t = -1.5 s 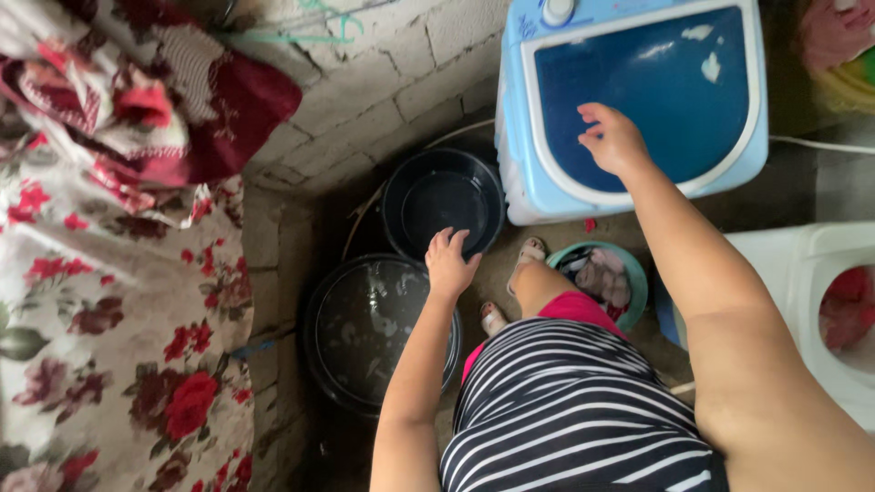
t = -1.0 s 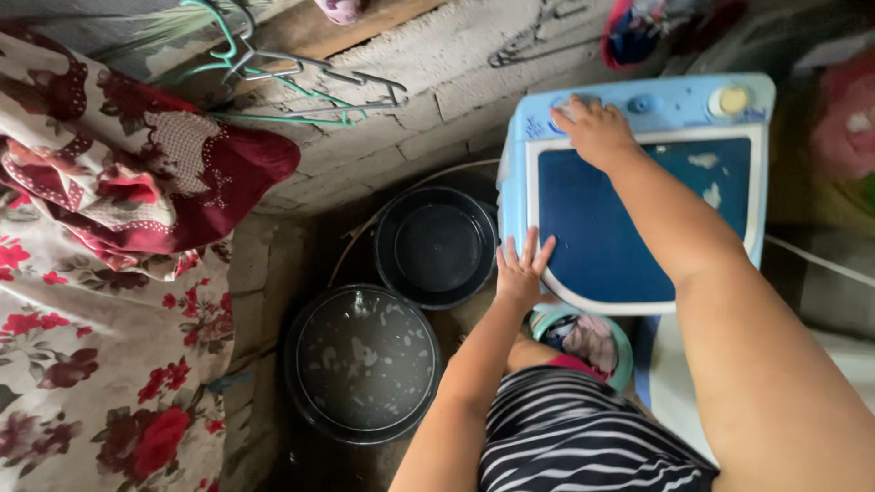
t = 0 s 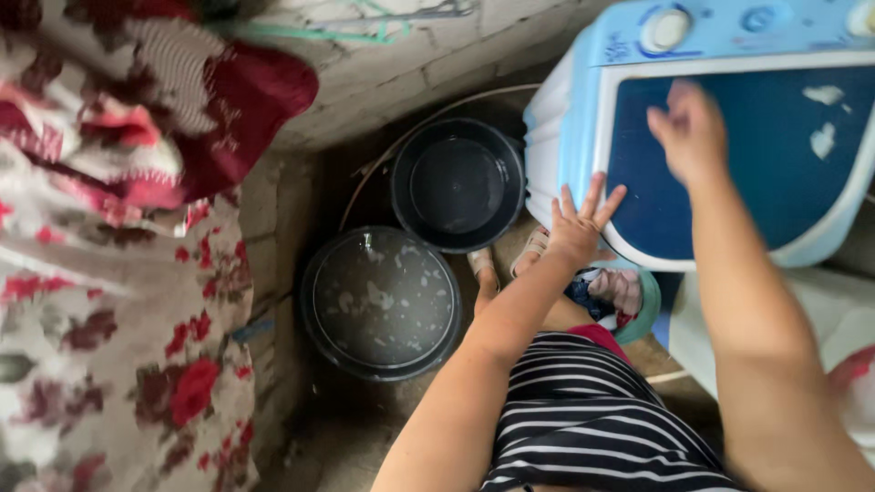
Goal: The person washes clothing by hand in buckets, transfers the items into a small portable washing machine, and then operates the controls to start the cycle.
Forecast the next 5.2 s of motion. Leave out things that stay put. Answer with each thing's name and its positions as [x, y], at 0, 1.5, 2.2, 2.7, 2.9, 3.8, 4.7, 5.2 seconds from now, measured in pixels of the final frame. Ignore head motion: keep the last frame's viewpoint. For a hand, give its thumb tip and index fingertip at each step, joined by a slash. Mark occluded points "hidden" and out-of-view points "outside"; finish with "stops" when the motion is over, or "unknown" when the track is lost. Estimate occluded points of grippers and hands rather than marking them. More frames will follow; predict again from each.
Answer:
white-framed blue washer lid: [738, 157] [662, 170] [812, 83] [690, 0] outside stops
left hand: [609, 261]/[621, 187] [583, 252]/[603, 189] [655, 106]/[663, 82] [651, 50]/[638, 40] [822, 148]/[859, 123] [807, 328]/[848, 323] outside outside
right hand: [655, 119]/[685, 89] [693, 247]/[706, 260] outside [809, 251]/[810, 245] [793, 284]/[794, 280] [870, 424]/[869, 430] outside outside

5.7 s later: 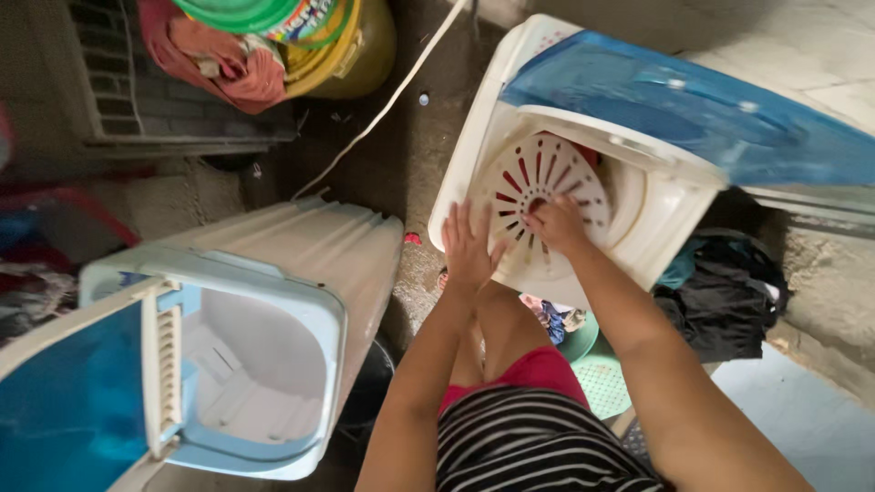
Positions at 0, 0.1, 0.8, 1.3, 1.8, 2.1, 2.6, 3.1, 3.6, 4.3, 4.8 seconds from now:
white slotted spinner disc: [543, 200] [537, 195] [546, 180] [549, 179] [533, 238] hidden hidden hidden hidden hidden hidden
white inner spinner lid: [622, 141] [622, 141] [622, 141] [622, 141] [586, 196] [565, 228] hidden hidden hidden hidden hidden
translucent blue spinner lid: [690, 107] [690, 107] [690, 107] [690, 107] [690, 107] [686, 122] [589, 236] [566, 198] stops
red-ringed spinner timer knob: hidden hidden hidden hidden hidden hidden [683, 141] [680, 126] [671, 110] stops
left hand: [507, 240]/[489, 205] [506, 228]/[482, 195] [510, 231]/[489, 203] [513, 228]/[494, 198] [472, 304]/[461, 276] [420, 354]/[406, 331] [410, 335]/[393, 312] [417, 303]/[401, 275] [400, 293]/[377, 268] [382, 300]/[355, 281] [377, 319]/[351, 302]
right hand: [527, 217]/[538, 219] [521, 208]/[531, 211] [516, 208]/[528, 158] [535, 185]/[537, 163] [575, 246]/[590, 232] [649, 208]/[670, 188] [578, 288]/[571, 261] [653, 152]/[656, 143] [657, 94]/[647, 118] [501, 221]/[501, 180] [504, 264]/[476, 200]

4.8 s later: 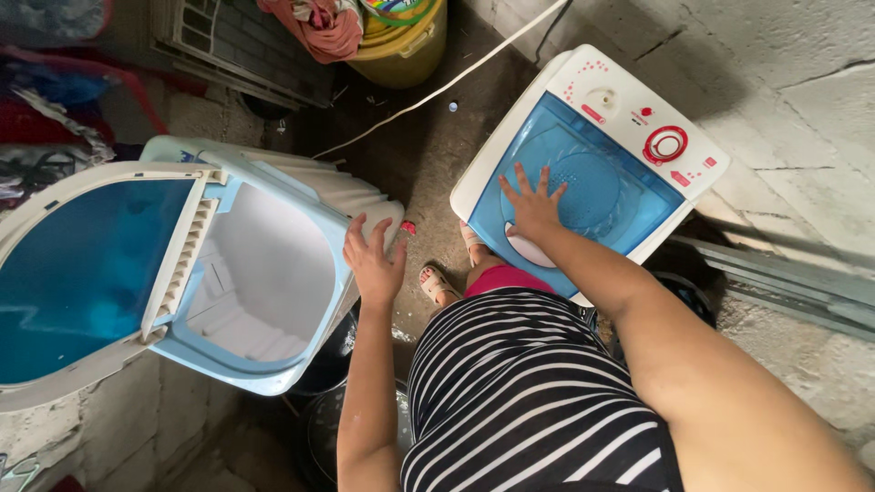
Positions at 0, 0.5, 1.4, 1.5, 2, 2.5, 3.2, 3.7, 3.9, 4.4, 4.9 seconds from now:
left hand: [404, 243]/[388, 221] [402, 243]/[388, 222] [325, 291]/[298, 284] [322, 292]/[295, 286] [297, 308]/[266, 303] [316, 273]/[292, 256] [398, 237]/[387, 208] [396, 240]/[385, 214] [395, 239]/[383, 213] [367, 258]/[349, 239] [277, 355]/[246, 365]
right hand: [508, 237]/[499, 177] [506, 238]/[500, 178] [509, 234]/[506, 172] [509, 233]/[506, 171] [505, 235]/[500, 167] [504, 232]/[499, 170] [501, 233]/[493, 174] [499, 232]/[491, 174] [499, 231]/[492, 173] [501, 227]/[497, 170] [333, 280]/[314, 269]

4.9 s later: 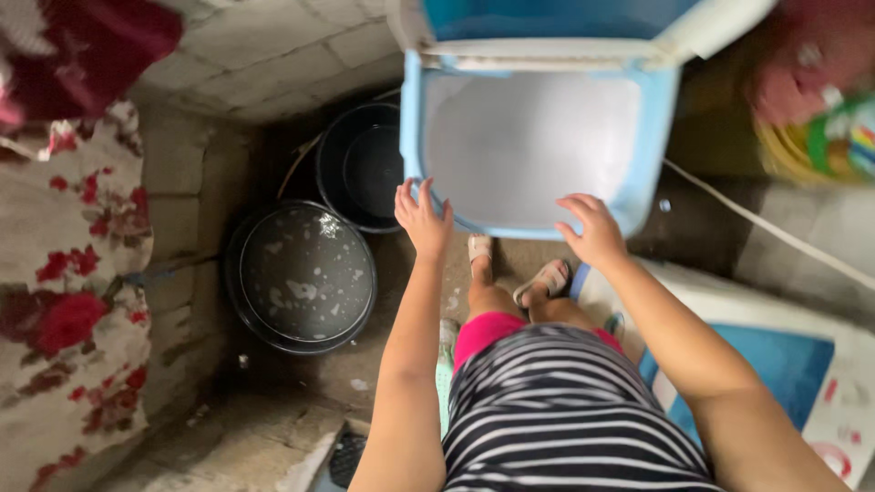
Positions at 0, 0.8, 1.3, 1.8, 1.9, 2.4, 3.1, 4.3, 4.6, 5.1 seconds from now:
pale lavender garment: hidden hidden [533, 160] [600, 140] [583, 146] [566, 179] [539, 148] [536, 172] [540, 179] [438, 191]
left hand: [449, 203]/[431, 179] [439, 187]/[418, 156] [485, 205]/[459, 147] [504, 153]/[503, 111] [520, 142]/[521, 108] [545, 154]/[562, 146] [479, 122]/[508, 102] [575, 139]/[574, 153] [556, 153]/[549, 153] [379, 194]/[403, 195]
right hand: [560, 227]/[563, 204] [505, 149]/[527, 128] [545, 137]/[541, 112] [700, 134]/[651, 102] [653, 140]/[617, 138] [582, 140]/[551, 139] [577, 128]/[554, 129] [516, 219]/[523, 211] [507, 212]/[503, 206] [544, 161]/[546, 148]

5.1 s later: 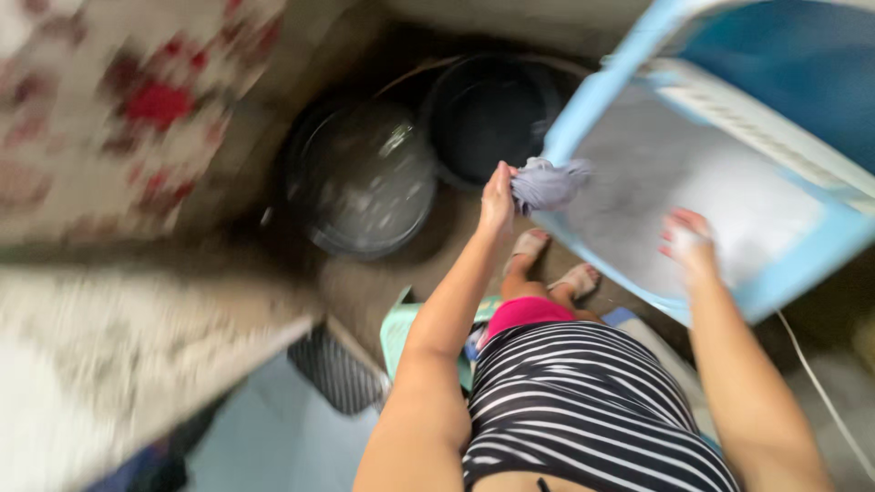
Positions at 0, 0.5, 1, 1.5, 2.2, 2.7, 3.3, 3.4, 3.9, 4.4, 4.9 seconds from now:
pale lavender garment: [547, 184] [329, 196] stops
gray patterned garment: hidden hidden hidden hidden hidden [666, 207] [665, 189] [664, 191] [639, 205] [640, 210] [670, 212]
left hand: [502, 160]/[520, 172] [339, 160]/[326, 162] [587, 199]/[599, 182] [591, 202]/[595, 188] [587, 204]/[595, 186] [640, 242]/[661, 185] [690, 187]/[712, 174] [696, 198]/[708, 181] [655, 180]/[677, 176] [701, 215]/[707, 189] [739, 254]/[758, 227]
right hand: [668, 219]/[676, 207] [649, 227]/[653, 220] [622, 232]/[637, 216] [627, 189]/[637, 181] [597, 211]/[603, 209] [699, 227]/[694, 221] [745, 227]/[731, 232] [725, 216]/[703, 218] [727, 226]/[717, 207] [750, 232]/[696, 208] [781, 211]/[716, 187]

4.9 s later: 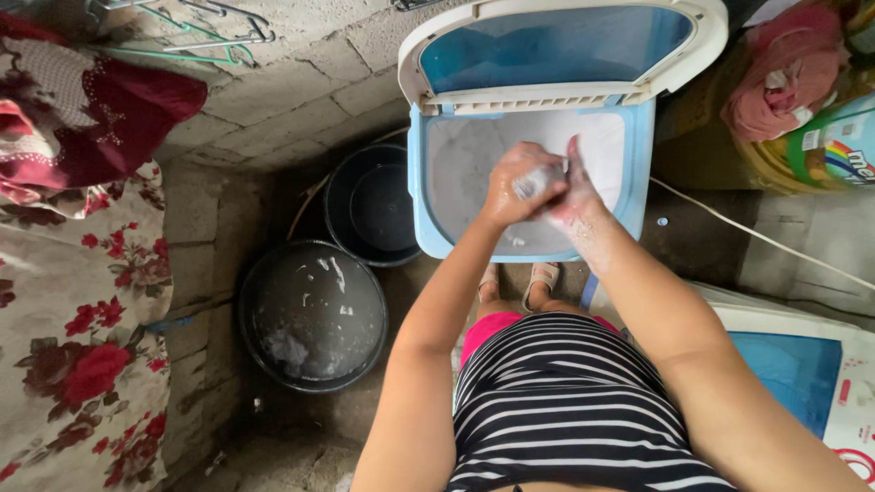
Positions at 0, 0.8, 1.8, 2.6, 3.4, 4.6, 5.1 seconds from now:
gray patterned garment: [541, 179] [544, 154] [296, 316] stops
small dark blue garment: hidden hidden hidden hidden hidden [546, 172] [525, 176]
left hand: [562, 186]/[557, 160] [535, 128]/[540, 145] [327, 261]/[312, 259] [452, 205]/[449, 193] [456, 205]/[454, 199] [538, 194]/[533, 156] [524, 207]/[498, 160]
right hand: [576, 136]/[528, 149] [546, 137]/[542, 147] [518, 222]/[521, 206] [483, 144]/[486, 130] [532, 180]/[539, 168] [556, 141]/[522, 148] [531, 137]/[516, 130]

